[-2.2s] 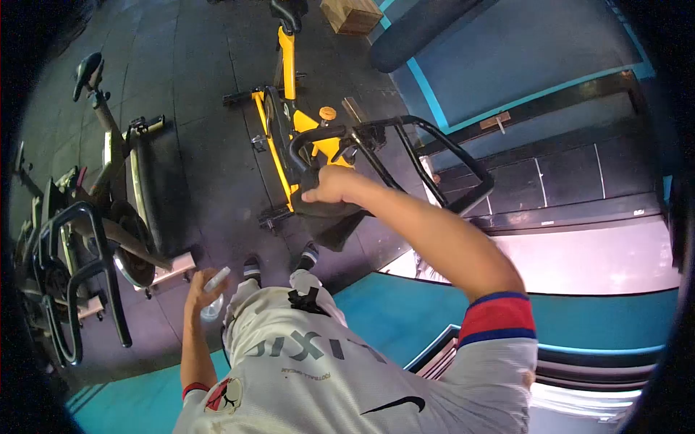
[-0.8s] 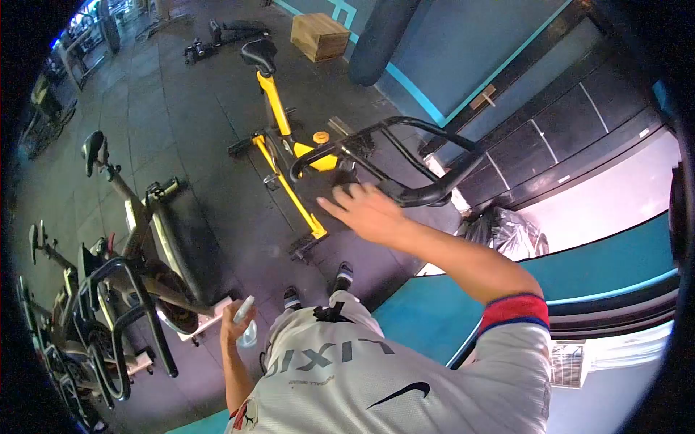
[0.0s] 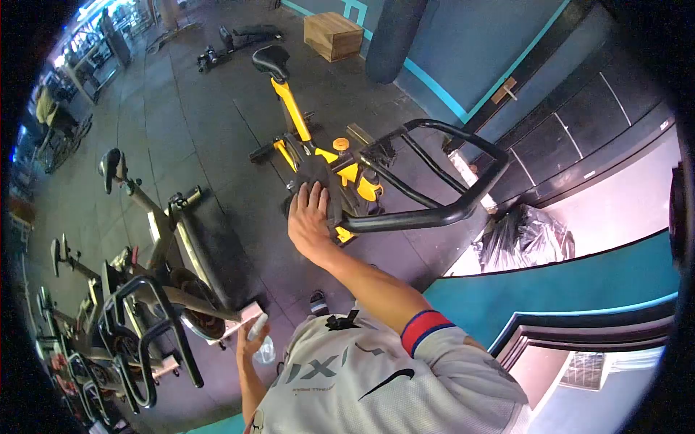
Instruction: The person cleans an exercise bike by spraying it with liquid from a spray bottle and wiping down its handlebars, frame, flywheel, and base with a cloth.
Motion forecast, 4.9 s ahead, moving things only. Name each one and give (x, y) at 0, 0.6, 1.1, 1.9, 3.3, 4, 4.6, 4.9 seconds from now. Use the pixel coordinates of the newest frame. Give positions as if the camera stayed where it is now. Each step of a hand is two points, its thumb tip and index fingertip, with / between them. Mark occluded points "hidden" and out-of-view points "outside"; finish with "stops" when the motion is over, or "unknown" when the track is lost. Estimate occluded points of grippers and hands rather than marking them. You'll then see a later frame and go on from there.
clear spray bottle with white trigger: (263, 343) (285, 309) (378, 278) (383, 208) (382, 256) (381, 271) (375, 276) (369, 283)
dark grey cloth: (316, 184) (474, 236) (465, 207) (414, 181) (359, 186) (363, 172) (366, 168) (411, 204)
left hand: (267, 329)/(260, 321) (297, 293)/(289, 290) (371, 267)/(362, 256) (382, 186)/(377, 190) (377, 244)/(373, 247) (378, 261)/(375, 264) (375, 264)/(370, 268) (369, 271)/(362, 275)
right hand: (298, 215)/(301, 196) (498, 235)/(479, 228) (471, 186)/(459, 188) (420, 162)/(411, 166) (363, 195)/(359, 190) (364, 156)/(356, 159) (371, 158)/(364, 160) (417, 197)/(408, 199)

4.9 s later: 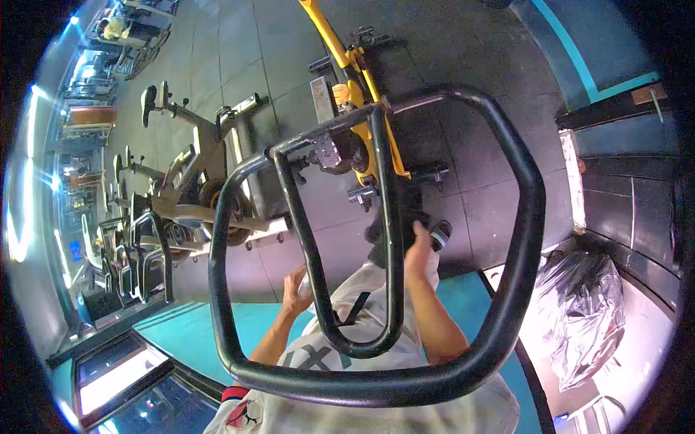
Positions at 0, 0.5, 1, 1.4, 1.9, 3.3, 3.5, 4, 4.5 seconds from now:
clear spray bottle with white trigger: (306, 289) (304, 294) (315, 294) (318, 281) (413, 273) (413, 139) (407, 133) (423, 162) (432, 176)
dark grey cloth: (400, 222) (365, 179) (373, 169) (480, 188) (490, 88) (446, 84) (419, 83) (370, 115) (365, 96)
left hand: (314, 276)/(307, 275) (310, 290)/(309, 285) (319, 282)/(316, 280) (319, 260)/(316, 263) (405, 251)/(400, 255) (387, 131)/(389, 136) (387, 124)/(391, 130) (410, 160)/(413, 164) (421, 173)/(422, 176)
right hand: (415, 216)/(402, 211) (361, 143)/(365, 129) (365, 186)/(380, 167) (518, 181)/(509, 168) (520, 98)/(506, 94) (447, 68)/(442, 78) (423, 69)/(416, 78) (387, 135)/(371, 124) (364, 126)/(357, 103)

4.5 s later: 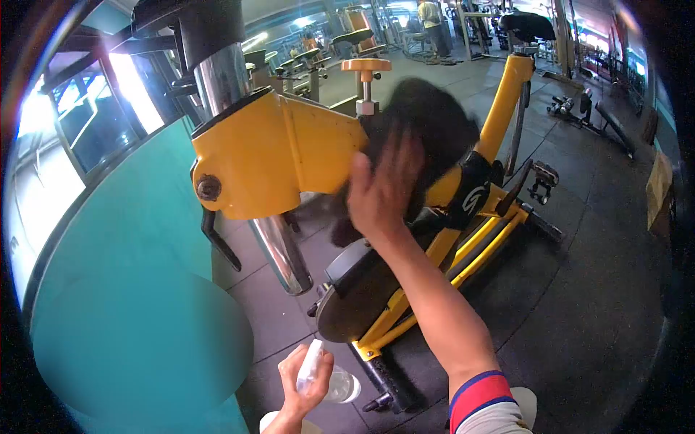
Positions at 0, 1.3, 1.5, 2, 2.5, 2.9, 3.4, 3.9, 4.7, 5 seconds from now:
clear spray bottle with white trigger: (330, 381) (294, 373) (276, 382) (233, 432) outside (253, 402) outside outside (324, 426) outside
dark grey cloth: (418, 141) (220, 133) (306, 136) hidden hidden hidden hidden (495, 324) (305, 162) (359, 179)
left hand: (329, 356)/(326, 361) (305, 360)/(300, 358) (278, 363)/(278, 366) (216, 404)/(217, 399) outside/(185, 416) (208, 384)/(205, 363) (188, 427)/(190, 403) outside/(213, 431) (325, 412)/(323, 414) outside
right hand: (352, 169)/(393, 133) (204, 154)/(213, 101) (267, 88)/(288, 60) (313, 375)/(316, 338) (359, 433)/(360, 405) (370, 404)/(374, 374) (347, 321)/(345, 249) unknown

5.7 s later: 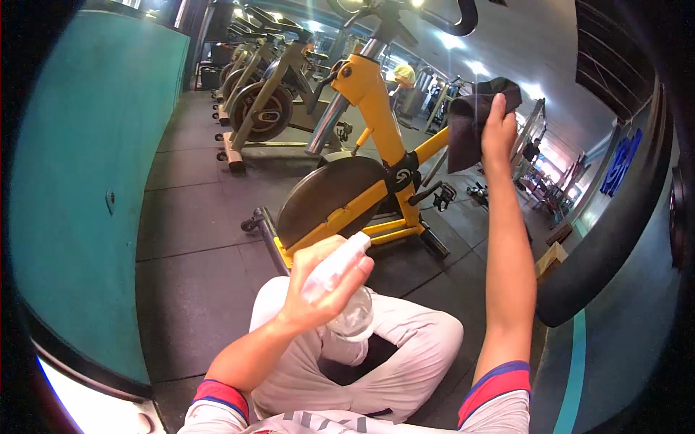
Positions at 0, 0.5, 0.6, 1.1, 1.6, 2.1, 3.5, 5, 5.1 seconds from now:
clear spray bottle with white trigger: (347, 298) (305, 262) (308, 260) (310, 251) (312, 253) (319, 267) (340, 273) (340, 204) (339, 203)
dark grey cloth: (476, 123) (399, 113) (389, 101) (324, 134) (321, 89) (373, 86) (390, 164) (430, 240) (429, 239)
left hand: (368, 266)/(361, 267) (310, 243)/(306, 246) (315, 246)/(310, 249) (317, 248)/(315, 247) (319, 247)/(315, 248) (322, 258)/(319, 256) (335, 255)/(334, 267) (347, 170)/(340, 178) (346, 168)/(339, 176)
right hand: (496, 95)/(492, 102) (414, 93)/(414, 92) (397, 84)/(401, 81) (304, 141)/(315, 129) (307, 112)/(310, 89) (374, 75)/(382, 69) (377, 158)/(389, 156) (452, 237)/(441, 235) (452, 236)/(441, 233)

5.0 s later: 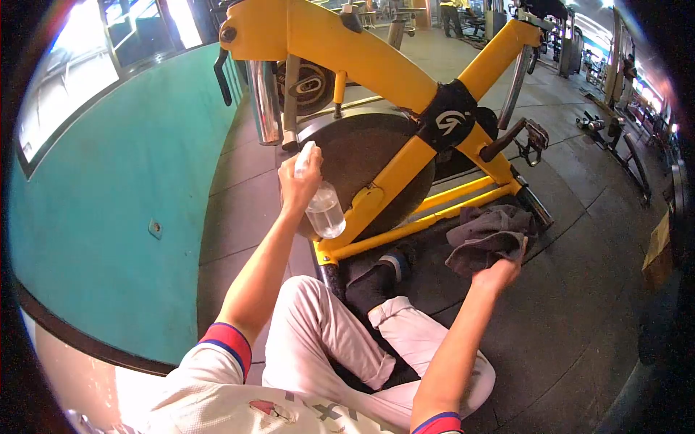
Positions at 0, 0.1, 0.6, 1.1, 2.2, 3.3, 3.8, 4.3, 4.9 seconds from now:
clear spray bottle with white trigger: (321, 201) (322, 199) (364, 180) (330, 259) (337, 263) (331, 266) (341, 261) (354, 266) (359, 260)
dark grey cloth: (489, 237) (486, 237) (474, 239) (363, 123) (333, 121) (446, 182) (429, 93) (460, 100) (476, 120)
left hand: (318, 150)/(319, 162) (320, 146)/(319, 158) (376, 130)/(369, 145) (336, 231)/(332, 243) (337, 231)/(339, 242) (332, 232)/(332, 244) (342, 235)/(343, 242) (357, 239)/(356, 249) (363, 239)/(359, 247)
right hand: (527, 235)/(513, 225) (525, 234)/(510, 223) (511, 235)/(498, 225) (351, 117)/(361, 104) (315, 154)/(328, 128) (469, 160)/(460, 161) (408, 84)/(420, 68) (447, 93)/(449, 84) (449, 108)/(461, 96)

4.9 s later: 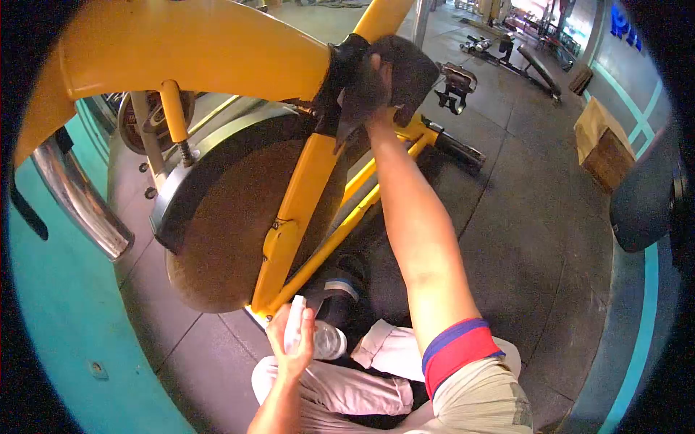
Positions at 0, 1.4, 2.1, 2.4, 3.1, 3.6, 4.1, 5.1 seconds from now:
clear spray bottle with white trigger: (319, 336) (323, 373) (329, 368) (328, 368) (327, 380) (316, 380) (306, 386) (212, 395)
dark grey cloth: (389, 81) (352, 137) (353, 110) (353, 73) (318, 77) (329, 185) (344, 277) (416, 342)
left hand: (309, 309)/(308, 318) (313, 358)/(318, 354) (323, 360)/(325, 354) (323, 359)/(325, 354) (320, 359)/(322, 357) (314, 366)/(316, 361) (309, 371)/(307, 372) (193, 384)/(190, 384)
right hand: (346, 76)/(360, 56) (337, 102)/(360, 88) (336, 92)/(353, 68) (318, 31)/(331, 40) (289, 59)/(298, 44) (298, 174)/(309, 169) (364, 219)/(351, 223) (405, 335)/(403, 305)

